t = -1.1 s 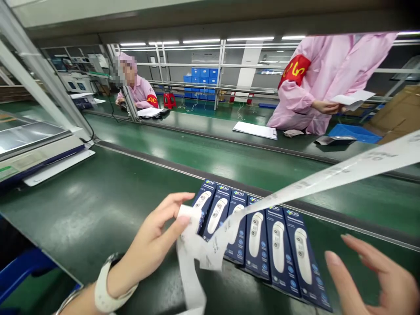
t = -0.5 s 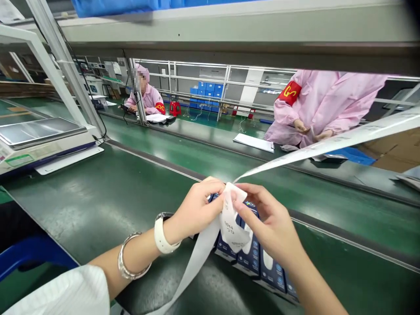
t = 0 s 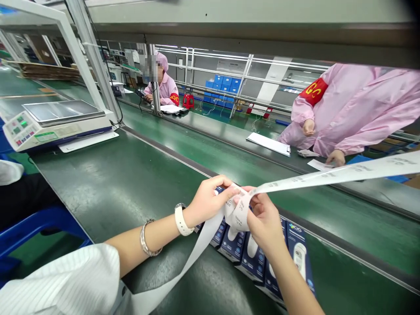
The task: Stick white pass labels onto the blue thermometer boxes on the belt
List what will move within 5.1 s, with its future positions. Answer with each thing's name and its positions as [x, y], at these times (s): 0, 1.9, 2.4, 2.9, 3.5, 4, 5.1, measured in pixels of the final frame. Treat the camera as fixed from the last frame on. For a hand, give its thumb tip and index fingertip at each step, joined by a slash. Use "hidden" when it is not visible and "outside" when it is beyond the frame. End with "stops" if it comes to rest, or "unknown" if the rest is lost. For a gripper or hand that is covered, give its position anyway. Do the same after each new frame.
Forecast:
white QC pass label strip: [239, 210] hidden hidden [189, 202] [206, 242] [207, 236] [199, 211]

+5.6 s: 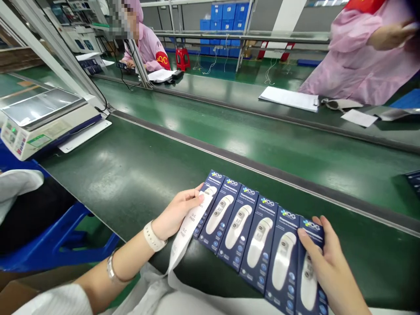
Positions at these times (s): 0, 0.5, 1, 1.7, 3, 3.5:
white QC pass label strip: [189, 226] [190, 211] [196, 202] [188, 208] [214, 231] [217, 233]
blue thermometer box: [205, 203] [199, 218] stops
blue thermometer box: [219, 214] [222, 228] stops
blue thermometer box: [238, 227] [240, 244] stops
blue thermometer box: [259, 242] [263, 259] stops
left hand: [206, 196]/[209, 204] [207, 183]/[203, 189] [209, 183]/[208, 189] [200, 178]/[199, 192] [221, 193]/[214, 204] [223, 188]/[214, 197]
right hand: [302, 226]/[321, 216] [224, 198]/[221, 181] [215, 195]/[208, 179] [211, 184]/[211, 185] [235, 196]/[234, 189] [237, 204]/[226, 192]

